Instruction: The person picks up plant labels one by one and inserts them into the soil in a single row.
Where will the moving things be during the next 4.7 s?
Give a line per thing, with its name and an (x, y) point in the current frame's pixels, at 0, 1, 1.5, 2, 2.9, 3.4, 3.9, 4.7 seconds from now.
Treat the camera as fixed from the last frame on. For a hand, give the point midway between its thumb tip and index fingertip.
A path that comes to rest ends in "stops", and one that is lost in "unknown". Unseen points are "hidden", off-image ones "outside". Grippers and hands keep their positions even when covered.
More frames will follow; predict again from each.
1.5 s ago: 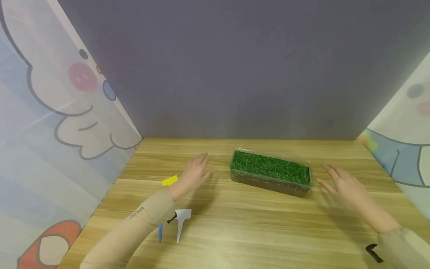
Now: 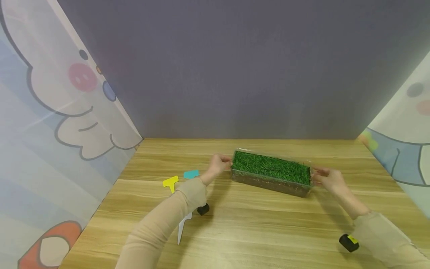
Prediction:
left hand: (232, 163) (231, 164) (231, 163) (230, 163) (229, 164) (229, 164) (228, 164) (216, 158)

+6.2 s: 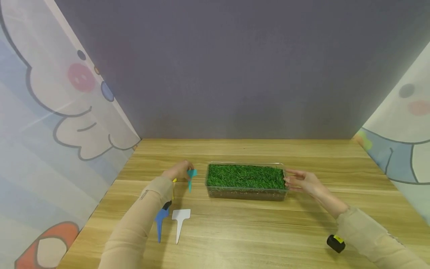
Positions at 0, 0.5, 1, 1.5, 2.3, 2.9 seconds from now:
teal plant label: (191, 176) (191, 175) (190, 176) (190, 177) (194, 169) (194, 159)
left hand: (190, 178) (190, 177) (188, 177) (192, 174) (194, 165) (191, 157)

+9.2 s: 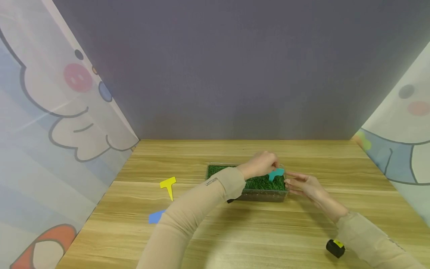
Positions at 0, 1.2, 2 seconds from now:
left hand: (280, 171) (276, 168) (258, 170)

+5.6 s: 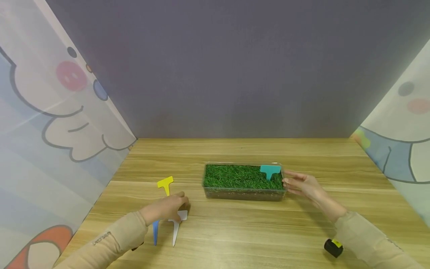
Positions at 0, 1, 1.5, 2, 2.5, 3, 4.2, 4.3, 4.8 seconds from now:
white plant label: (177, 220) (178, 218) (177, 218) (180, 214) (185, 205) (191, 193) (213, 170) (216, 169) (226, 164)
left hand: (181, 220) (177, 222) (178, 221) (184, 214) (187, 205) (193, 192) (216, 168) (219, 167) (229, 162)

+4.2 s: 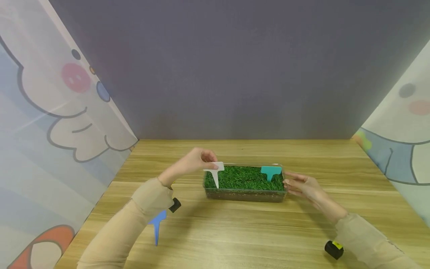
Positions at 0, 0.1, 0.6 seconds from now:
white plant label: (214, 170) (217, 169) (227, 164)
left hand: (217, 169) (220, 167) (230, 163)

